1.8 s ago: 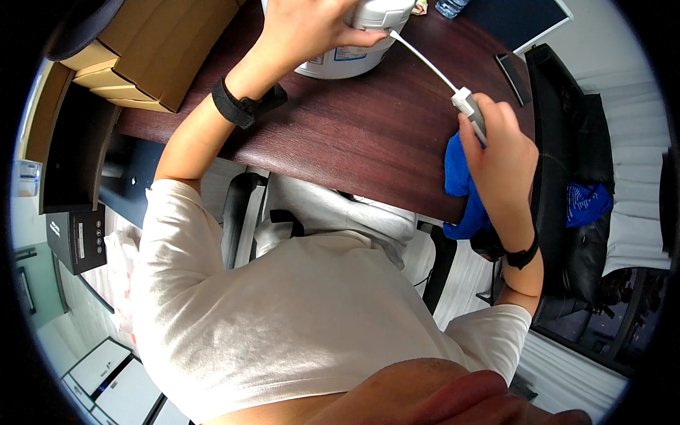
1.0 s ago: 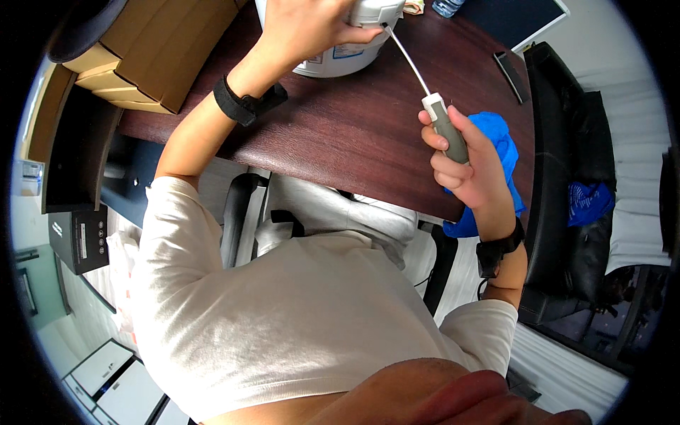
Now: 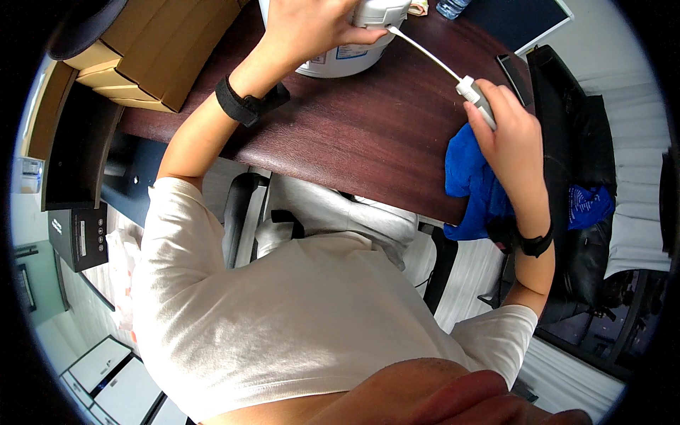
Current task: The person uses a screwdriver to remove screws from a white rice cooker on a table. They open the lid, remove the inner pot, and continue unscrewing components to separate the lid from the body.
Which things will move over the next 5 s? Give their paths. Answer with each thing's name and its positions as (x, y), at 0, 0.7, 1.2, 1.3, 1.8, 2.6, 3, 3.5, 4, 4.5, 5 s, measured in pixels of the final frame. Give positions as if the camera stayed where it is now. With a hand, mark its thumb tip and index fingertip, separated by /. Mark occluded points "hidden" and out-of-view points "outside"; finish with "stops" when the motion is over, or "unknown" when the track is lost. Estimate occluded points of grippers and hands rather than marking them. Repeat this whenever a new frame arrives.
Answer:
screwdriver with grey and white handle: (465, 86) (440, 99) (451, 93) (451, 93) (457, 82) (458, 69) (443, 91) (437, 99) (453, 84) (445, 91) (442, 90)
left hand: (383, 28)/outside (378, 29)/outside (374, 28)/outside (373, 28)/outside (370, 31)/outside stops
right hand: (469, 105)/(477, 84) (454, 104)/(428, 115) (451, 108)/(459, 96) (453, 107)/(460, 94) (462, 101)/(471, 81) (466, 93)/(479, 73) (451, 99)/(438, 106) (440, 112)/(435, 109) (454, 103)/(465, 86) (447, 106)/(454, 95) (447, 103)/(447, 96)

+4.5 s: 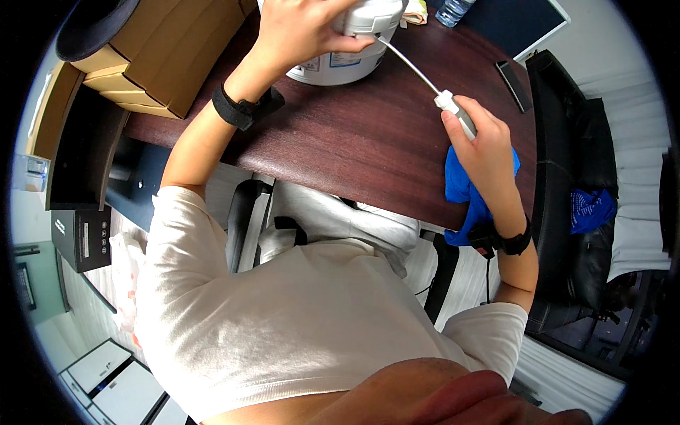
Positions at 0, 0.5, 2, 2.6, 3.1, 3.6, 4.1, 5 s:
screwdriver with grey and white handle: (443, 99) (441, 97) (434, 107) (408, 108) (416, 107) (429, 90) (441, 83) (397, 108)
white rice cooker with hinged lid: (339, 35) (339, 35) (337, 34) (336, 36) (333, 31) (323, 33) stops
left hand: (369, 40)/outside (368, 42)/outside (370, 42)/outside (369, 34)/outside (360, 35)/outside (347, 41)/outside stops
right hand: (445, 113)/(452, 102) (445, 110)/(445, 103) (431, 119)/(438, 130) (414, 110)/(404, 138) (422, 113)/(410, 138) (426, 102)/(442, 101) (439, 94)/(462, 93) (406, 111)/(396, 139)

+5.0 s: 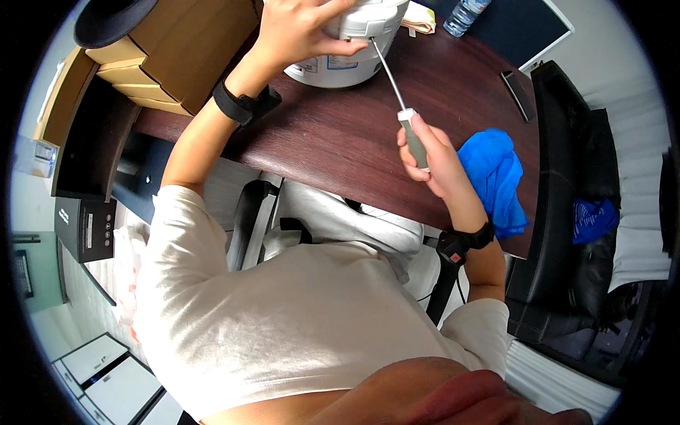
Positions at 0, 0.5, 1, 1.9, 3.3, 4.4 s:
screwdriver with grey and white handle: (405, 114) (435, 101) (437, 99) (424, 103) (454, 136) (423, 160)
white rice cooker with hinged lid: (337, 37) (337, 38) (336, 39) (339, 40) (348, 57) (357, 71)
left hand: (359, 45)/outside (363, 47)/outside (364, 43)/outside (363, 43)/outside (364, 64)/(401, 3) (376, 80)/(414, 18)
right hand: (413, 117)/(403, 144) (430, 111)/(446, 116) (432, 107)/(446, 113) (423, 106)/(430, 133) (454, 147)/(459, 145) (433, 154)/(412, 179)

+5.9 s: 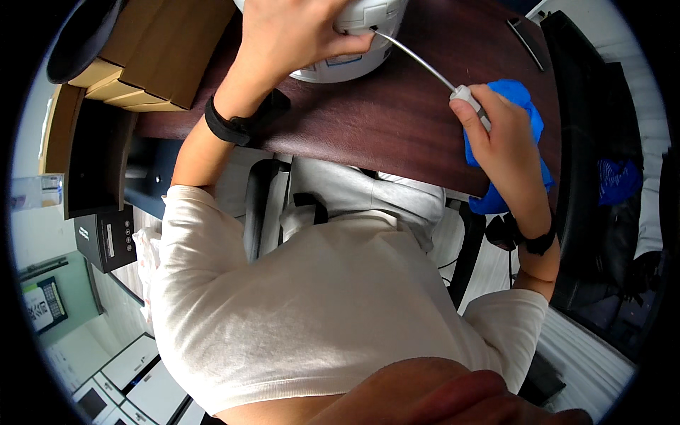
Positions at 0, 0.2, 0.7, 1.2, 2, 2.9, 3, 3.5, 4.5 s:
screwdriver with grey and white handle: (459, 93) (441, 106) (417, 114) (445, 100) (421, 109) (445, 98) (446, 94) (451, 90) (458, 60)
right hand: (451, 104)/(463, 104) (440, 104)/(438, 123) (429, 101)/(405, 135) (440, 109)/(448, 112) (421, 108)/(417, 133) (436, 106)/(451, 111) (436, 104)/(452, 110) (438, 98)/(459, 109) (455, 67)/(464, 69)

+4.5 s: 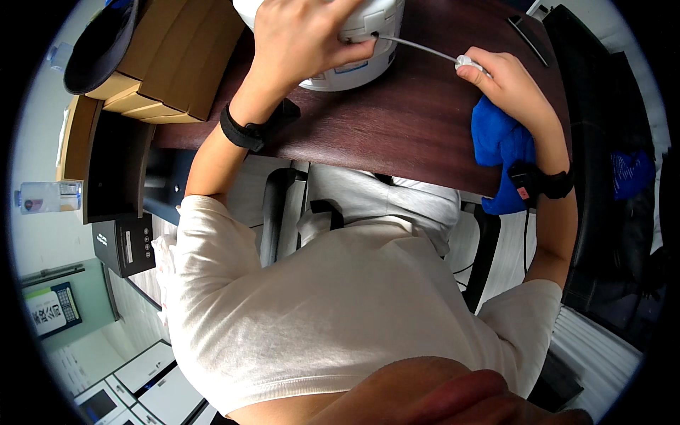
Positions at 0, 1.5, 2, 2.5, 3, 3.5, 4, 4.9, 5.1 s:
screwdriver with grey and white handle: (459, 62) (433, 90) (465, 26) (455, 39) stops
white rice cooker with hinged lid: (330, 34) (332, 25) (328, 22) (328, 27) (321, 20) (303, 12) (316, 8) (342, 26) (347, 24)
left hand: (363, 41)/outside (363, 41)/outside (318, 33)/outside (317, 56)/outside (279, 32)/outside outside outside outside outside
right hand: (456, 69)/(466, 70) (440, 82)/(438, 112) (470, 19)/(450, 32) (446, 39)/(445, 44) (451, 40)/(457, 40) (453, 42)/(457, 42) (456, 45)/(461, 45) (450, 41)/(453, 40) (453, 42)/(455, 41)

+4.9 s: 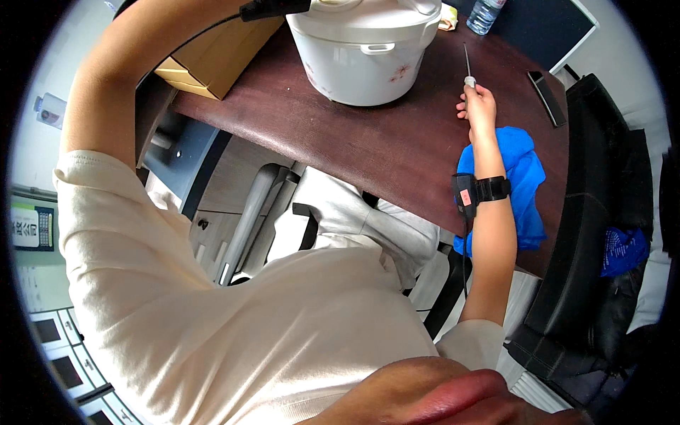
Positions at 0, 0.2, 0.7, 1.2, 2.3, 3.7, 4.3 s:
screwdriver with grey and white handle: (470, 81) (472, 84) (468, 83) (467, 76) (476, 56) (467, 91) (478, 60)
white rice cooker with hinged lid: (361, 47) (365, 45) (361, 46) (361, 42) (350, 39) (359, 43) (407, 15)
left hand: outside outside outside outside outside outside (252, 31)/(276, 13)
right hand: (464, 84)/(469, 85) (467, 86)/(471, 87) (464, 85)/(467, 86) (468, 81)/(467, 80) (466, 53)/(464, 61) (460, 67)/(457, 89) (464, 43)/(456, 60)

